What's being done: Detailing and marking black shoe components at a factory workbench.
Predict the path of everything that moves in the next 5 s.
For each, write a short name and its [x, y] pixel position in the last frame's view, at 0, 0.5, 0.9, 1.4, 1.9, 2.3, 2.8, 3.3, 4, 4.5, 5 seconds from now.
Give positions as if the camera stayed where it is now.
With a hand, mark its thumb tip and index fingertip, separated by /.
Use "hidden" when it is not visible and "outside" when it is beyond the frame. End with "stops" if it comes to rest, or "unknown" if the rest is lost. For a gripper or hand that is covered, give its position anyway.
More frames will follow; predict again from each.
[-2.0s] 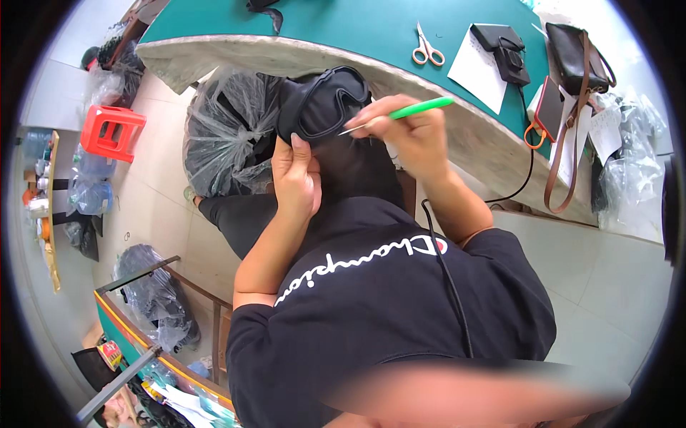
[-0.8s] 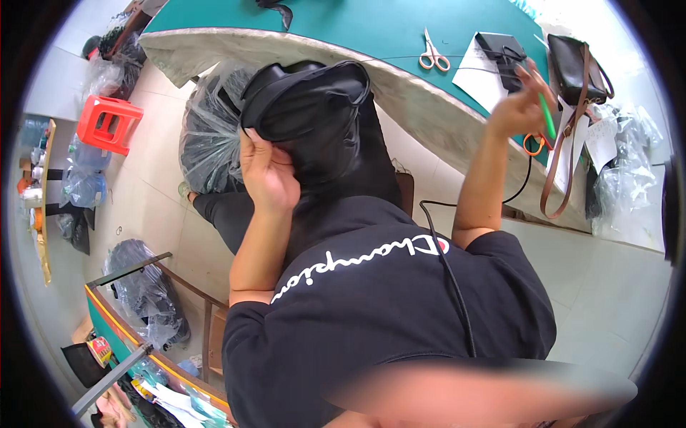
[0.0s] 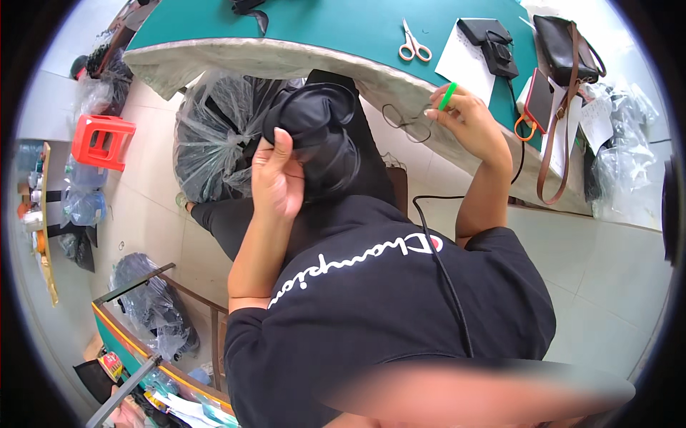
green-handled awl: [447, 97] [394, 135] [393, 138] [471, 63] [565, 96] [466, 50] [372, 128] [415, 165] [357, 137] [381, 108] [395, 105]
bunch of black shoe components: [313, 131] [309, 126] [309, 127] [328, 123] [328, 132] [321, 135] [321, 148] [294, 139] [305, 145] [334, 135] [323, 141]
left hand: [276, 132]/[291, 117] [317, 157]/[312, 141] [320, 160]/[313, 141] [328, 161]/[323, 136] [255, 150]/[271, 130] [265, 124]/[293, 136] [295, 145]/[321, 107] [255, 131]/[278, 88] [265, 117]/[289, 94] [323, 166]/[311, 100] [333, 164]/[290, 98]
right hand: [431, 110]/[436, 108] [347, 146]/[345, 138] [346, 148]/[345, 140] [432, 48]/[425, 46] [555, 76]/[547, 68] [458, 53]/[435, 59] [341, 122]/[348, 114] [374, 149]/[392, 139] [334, 161]/[334, 127] [347, 101]/[353, 94] [357, 124]/[350, 130]

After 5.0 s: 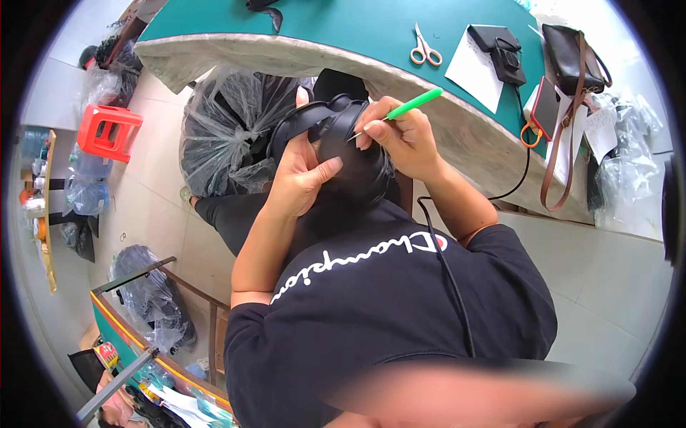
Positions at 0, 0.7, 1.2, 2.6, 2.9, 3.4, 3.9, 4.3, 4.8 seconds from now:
green-handled awl: [407, 107] [397, 103] [469, 99] [390, 193] [542, 77] [580, 125] [454, 93] [413, 128] [452, 124]
bunch of black shoe components: [334, 139] [334, 142] [340, 134] [317, 113] [335, 132] [294, 125] [343, 137] [339, 129] [351, 137]
left hand: [344, 162]/[304, 95] [347, 160]/[312, 97] [326, 145]/[301, 94] [319, 147]/[280, 94] [309, 149]/[277, 89] [260, 128]/[260, 102] [324, 141]/[335, 126] [338, 160]/[335, 140] [337, 162]/[329, 128]
right hand: [369, 123]/[362, 129] [358, 128]/[360, 129] [444, 67]/[438, 64] [343, 155]/[345, 138] [525, 46]/[517, 42] [561, 100]/[548, 94] [421, 103]/[419, 107] [365, 143]/[363, 140] [405, 92]/[401, 87]

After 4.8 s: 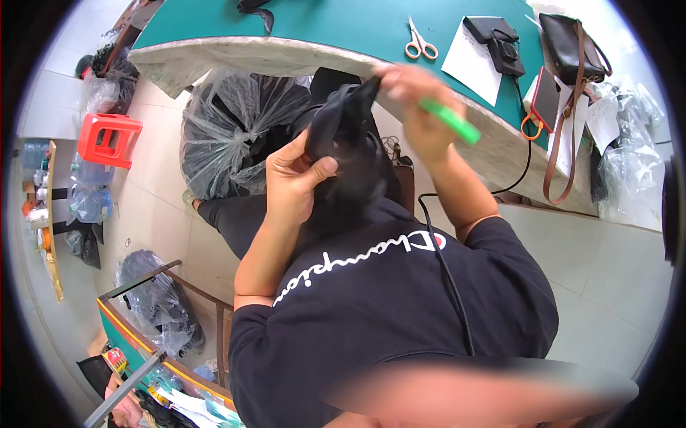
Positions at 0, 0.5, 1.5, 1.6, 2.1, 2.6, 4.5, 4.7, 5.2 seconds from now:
green-handled awl: [447, 119] [560, 76] [448, 107] [416, 109] [384, 93] [403, 117] [359, 107] [358, 109] [575, 115]
bunch of black shoe components: [345, 137] [325, 131] [308, 151] [319, 139] [326, 140] [319, 130] [312, 153] [310, 153] [290, 115]
left hand: [333, 162]/[323, 129] [250, 153]/[260, 134] [249, 119]/[290, 95] [245, 119]/[283, 88] [324, 163]/[302, 97] [334, 178]/[284, 91] [283, 175]/[304, 102] [292, 176]/[303, 102] [248, 165]/[243, 83]
right hand: [398, 88]/[393, 83] [534, 43]/[528, 37] [426, 131]/[421, 129] [397, 133]/[392, 138] [372, 95]/[354, 107] [358, 141]/[352, 141] [328, 137]/[321, 144] [321, 142]/[317, 141] [571, 77]/[557, 69]

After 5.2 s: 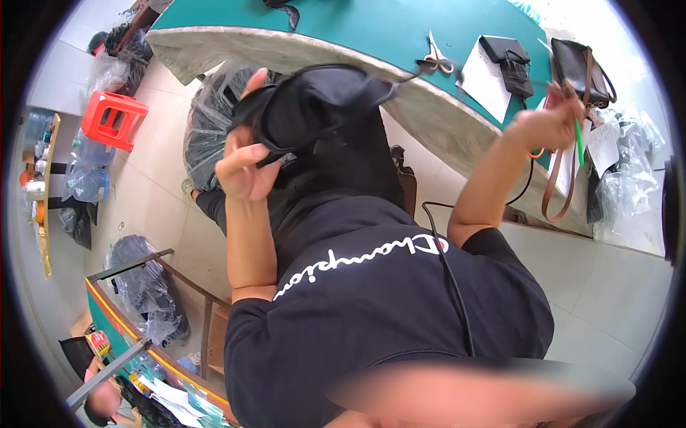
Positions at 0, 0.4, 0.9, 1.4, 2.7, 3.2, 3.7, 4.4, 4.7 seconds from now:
green-handled awl: [578, 137] [487, 118] [414, 130] [425, 149] [383, 122] [439, 137] [361, 36] outside outside
bunch of black shoe components: [313, 109] [307, 99] [326, 113] [321, 117] [307, 138] [268, 116] [264, 87] outside [410, 9]
left hand: [267, 152]/[269, 72] [304, 142]/[269, 73] [333, 162]/[274, 83] [335, 154]/[289, 75] [294, 189]/[270, 76] [259, 167]/[228, 66] [190, 85]/[225, 23] [274, 74]/[285, 62] [278, 89]/[287, 80]
right hand: [576, 101]/[564, 93] [466, 126]/[470, 126] [361, 154]/[361, 146] [377, 105]/[382, 95] [352, 106]/[363, 95] [415, 126]/[419, 119] [308, 24]/[292, 31] outside outside

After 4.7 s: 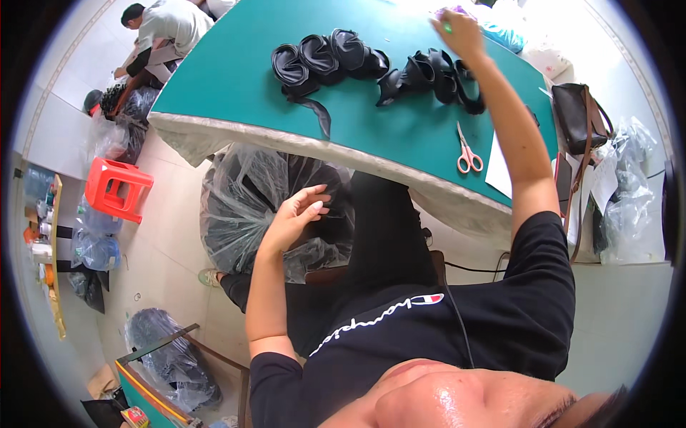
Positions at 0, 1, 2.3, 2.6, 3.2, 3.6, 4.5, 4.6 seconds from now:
green-handled awl: [447, 27] [472, 249] [467, 271] [556, 223] [465, 279] [518, 247] [454, 238] [441, 244]
bunch of black shoe components: [324, 59] [397, 234] [413, 250] [419, 257] [407, 256] [410, 262] [399, 259] [400, 263]
left hand: [322, 204]/[326, 188] [321, 227]/[334, 208] [387, 268]/[407, 253] [375, 264]/[394, 250] [379, 268]/[402, 266] [366, 266]/[385, 250] [342, 272]/[377, 251] [345, 273]/[389, 255]
right hand: [428, 27]/[438, 22] [454, 250]/[465, 237] [431, 275]/[438, 269] [533, 201]/[525, 197] [424, 288]/[432, 282] [503, 216]/[510, 210] [434, 237]/[427, 221] [416, 242]/[414, 227]

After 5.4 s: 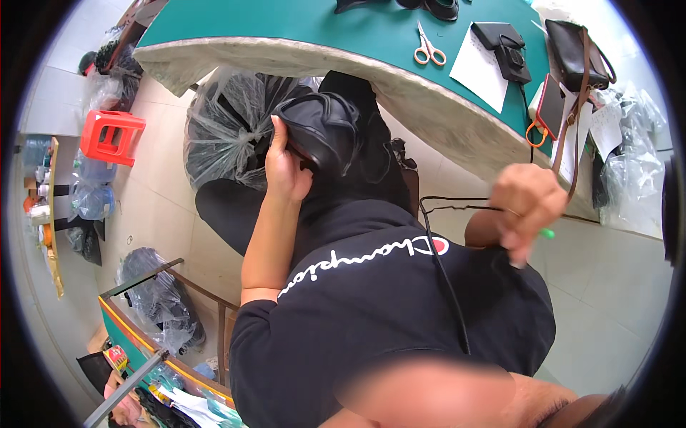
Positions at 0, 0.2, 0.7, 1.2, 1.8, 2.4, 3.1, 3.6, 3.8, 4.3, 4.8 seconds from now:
green-handled awl: [546, 232] [532, 191] [401, 101] [408, 146] [484, 123] [392, 105] [389, 132] [392, 127] [385, 160] [585, 133] [545, 143]
bunch of black shoe components: [327, 134] [322, 138] [343, 166] [343, 162] [310, 127] [315, 117] [311, 119] [309, 119] [309, 118] [296, 112] [314, 110]
left hand: [271, 120]/[301, 110] [270, 120]/[306, 107] [311, 149]/[333, 136] [311, 145]/[330, 129] [252, 127]/[276, 105] [307, 149]/[320, 113] [323, 152]/[310, 116] [322, 153]/[309, 118] [320, 155]/[309, 117] [259, 142]/[256, 112] [273, 152]/[267, 118]
right hand: [510, 262]/[508, 229] [493, 186]/[497, 171] [357, 119]/[348, 122] [375, 103]/[373, 99] [453, 138]/[454, 136] [354, 120]/[344, 119] [342, 147]/[338, 140] [340, 144]/[337, 136] [335, 150]/[335, 140] [585, 99]/[579, 96] [509, 133]/[503, 127]

